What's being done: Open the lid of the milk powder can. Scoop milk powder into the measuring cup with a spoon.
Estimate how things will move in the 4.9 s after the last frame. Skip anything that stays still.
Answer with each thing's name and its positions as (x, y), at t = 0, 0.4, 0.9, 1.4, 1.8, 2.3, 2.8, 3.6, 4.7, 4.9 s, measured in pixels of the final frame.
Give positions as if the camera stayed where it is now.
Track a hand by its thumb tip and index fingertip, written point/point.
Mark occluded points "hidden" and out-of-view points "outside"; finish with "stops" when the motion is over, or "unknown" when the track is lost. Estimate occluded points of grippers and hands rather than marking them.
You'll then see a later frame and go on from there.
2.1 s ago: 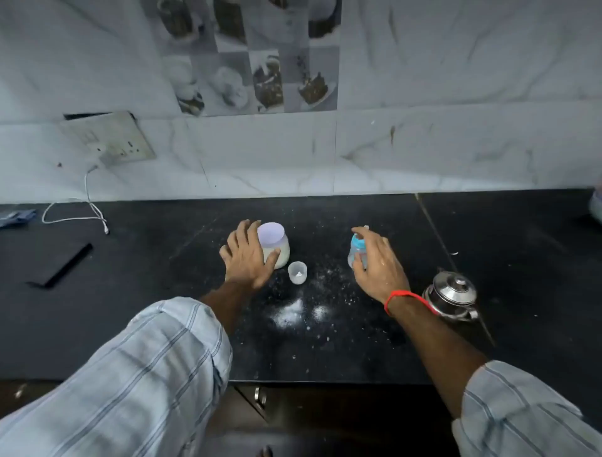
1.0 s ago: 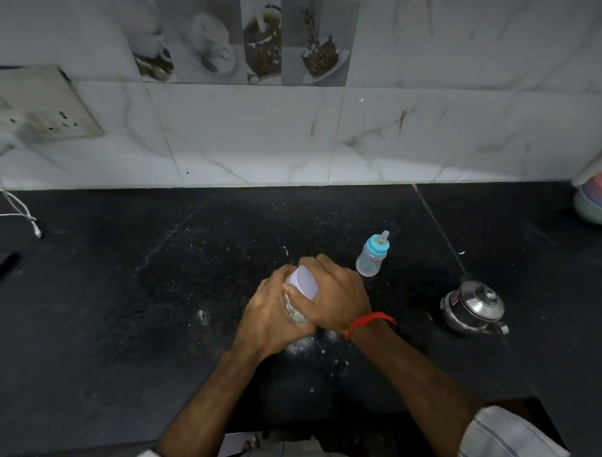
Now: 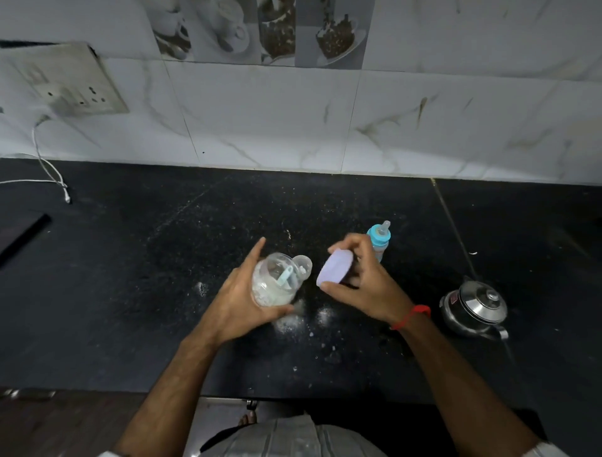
clear milk powder jar: (275, 282) (271, 282) (293, 280) (283, 269) (267, 259) (252, 266) (254, 265) (266, 268) (265, 262) (262, 262)
round lavender lid: (335, 269) (337, 319) stops
small pale blue scoop: (285, 275) (285, 275) (309, 274) (300, 271) (300, 249) (308, 260) (306, 266) (282, 269) (272, 264) (270, 263)
left hand: (297, 313)/(264, 236) (295, 314)/(261, 242) (318, 318)/(280, 229) (306, 301)/(267, 220) (290, 289)/(242, 220) (275, 290)/(225, 232) (276, 290)/(227, 231) (290, 298)/(251, 225) (292, 290)/(248, 219) (285, 288)/(238, 221)
right hand: (322, 289)/(337, 254) (326, 334)/(341, 317) (308, 280)/(313, 273) (292, 276)/(292, 279) (313, 247)/(313, 250) (315, 259)/(318, 262) (317, 275)/(319, 276) (272, 269)/(279, 268) (270, 278)/(281, 276) (268, 257)/(275, 262)

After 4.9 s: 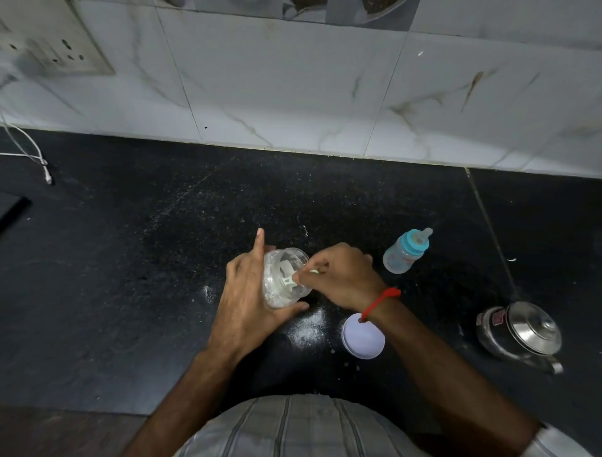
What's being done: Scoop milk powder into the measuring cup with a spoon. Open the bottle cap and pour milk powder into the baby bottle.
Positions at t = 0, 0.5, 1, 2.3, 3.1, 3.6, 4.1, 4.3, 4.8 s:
clear milk powder jar: (283, 278) (269, 276) (264, 278) (267, 287) stops
small pale blue scoop: (293, 279) (315, 254) (326, 276) (275, 285) (266, 279) stops
clear printed baby bottle: (400, 258) (400, 258) (400, 258) (400, 258) (400, 258) (377, 267) (374, 317) (370, 333) (348, 336)
blue bottle cap with nipple: (416, 241) (416, 241) (416, 241) (416, 241) (416, 241) (413, 242) (404, 297) (403, 314) (408, 307)
left hand: (310, 308)/(254, 227) (297, 302)/(232, 234) (293, 303)/(228, 236) (299, 314)/(246, 251) (300, 322)/(234, 248) (389, 309)/(365, 239) (378, 339)/(379, 291) (374, 355)/(376, 308) (352, 370)/(345, 317)
right hand: (290, 271)/(297, 276) (332, 255)/(330, 256) (340, 278)/(342, 285) (287, 283)/(288, 282) (396, 262)/(443, 255) (383, 260)/(406, 235) (389, 311)/(386, 279) (384, 331)/(378, 278) (392, 321)/(406, 270)

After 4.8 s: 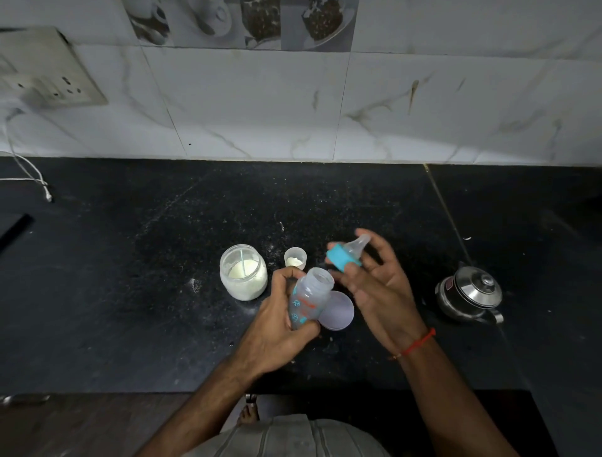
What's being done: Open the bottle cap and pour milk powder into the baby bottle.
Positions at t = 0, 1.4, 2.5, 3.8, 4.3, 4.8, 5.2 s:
small clear measuring cup: (295, 258) (302, 254) (338, 257) (343, 251) stops
clear printed baby bottle: (309, 297) (251, 295) (307, 288) (315, 287) (315, 289) stops
blue bottle cap with nipple: (345, 255) (360, 290) stops
left hand: (313, 323)/(305, 279) (273, 303)/(242, 269) (326, 300)/(301, 260) (335, 297)/(310, 257) (337, 301)/(312, 258) stops
right hand: (337, 271)/(351, 235) (287, 268)/(297, 244) (326, 278)/(328, 233) (339, 271)/(346, 226) (339, 274)/(345, 229) (340, 278)/(341, 232) (348, 277)/(338, 231)

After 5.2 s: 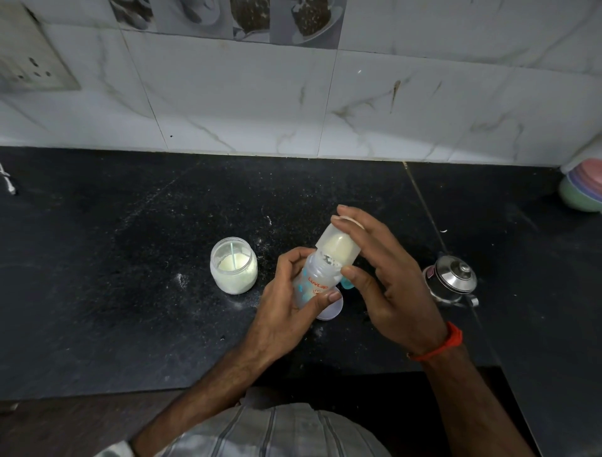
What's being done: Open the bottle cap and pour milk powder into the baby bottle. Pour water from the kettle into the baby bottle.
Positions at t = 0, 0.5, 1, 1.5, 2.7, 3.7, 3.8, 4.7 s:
small clear measuring cup: (340, 242) (341, 236) (343, 230) (347, 232) (294, 263) hidden hidden (301, 263)
clear printed baby bottle: (316, 280) (319, 275) (322, 269) (323, 270) (261, 271) hidden hidden hidden
left hand: (337, 289)/(311, 248) (339, 285)/(315, 245) (342, 277)/(318, 238) (343, 278)/(319, 239) (280, 281)/(249, 253) unknown
right hand: (346, 263)/(337, 219) (347, 257)/(342, 214) (349, 250)/(349, 207) (351, 250)/(354, 209) (286, 275)/(297, 257) unknown

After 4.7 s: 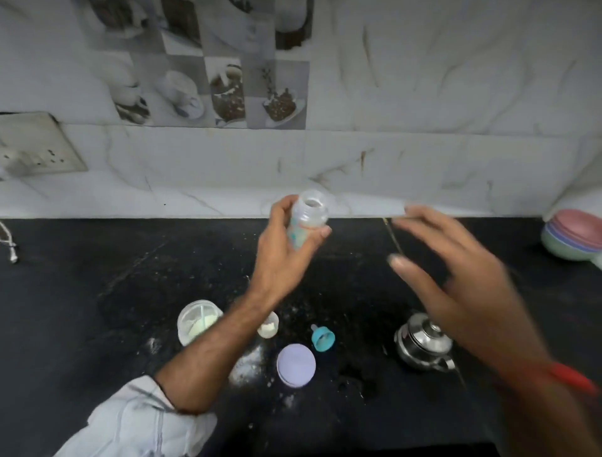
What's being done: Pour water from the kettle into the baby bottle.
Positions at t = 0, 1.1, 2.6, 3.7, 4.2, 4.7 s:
clear printed baby bottle: hidden (379, 279) (347, 313) (351, 314) (349, 315) (344, 317)
small steel kettle: (425, 342) (424, 343) (400, 305) (400, 298) (402, 292) (403, 287)

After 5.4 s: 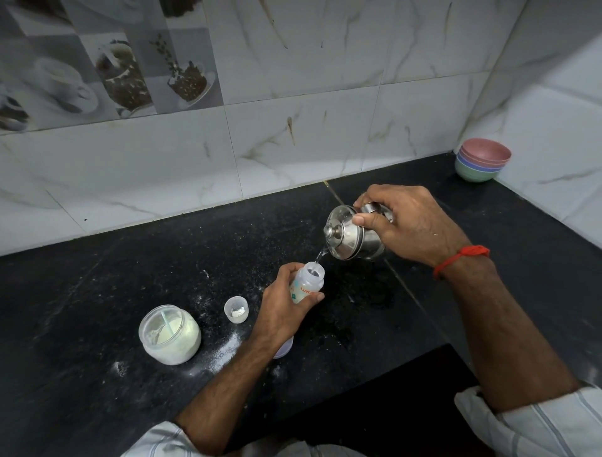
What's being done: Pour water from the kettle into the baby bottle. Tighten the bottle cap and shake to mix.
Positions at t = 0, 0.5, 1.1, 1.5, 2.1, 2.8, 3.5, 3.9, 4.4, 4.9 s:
clear printed baby bottle: (306, 284) (305, 282) (279, 283) (262, 282) (254, 283) (239, 293) (246, 309) (252, 301) (254, 303) (251, 306)
blue bottle cap with nipple: hidden hidden (295, 305) (295, 305) (295, 305) (289, 301) (256, 281) (267, 278) (269, 277) (263, 280)
small steel kettle: (355, 233) (345, 254) (345, 277) stops
left hand: (321, 296)/(304, 268) (319, 294)/(302, 267) (296, 292)/(272, 269) (281, 290)/(255, 268) (278, 290)/(246, 270) (257, 297)/(227, 278) (266, 313)/(240, 291) (272, 306)/(252, 278) (274, 307)/(255, 277) (268, 310)/(251, 282)
right hand: (353, 215)/(363, 212) (351, 237)/(353, 234) (365, 269)/(363, 271) (367, 267)/(365, 271) (378, 292)/(373, 292) (278, 306)/(275, 275) (253, 291)/(254, 271) (260, 292)/(268, 271) (255, 290)/(269, 264) (264, 295)/(261, 270)

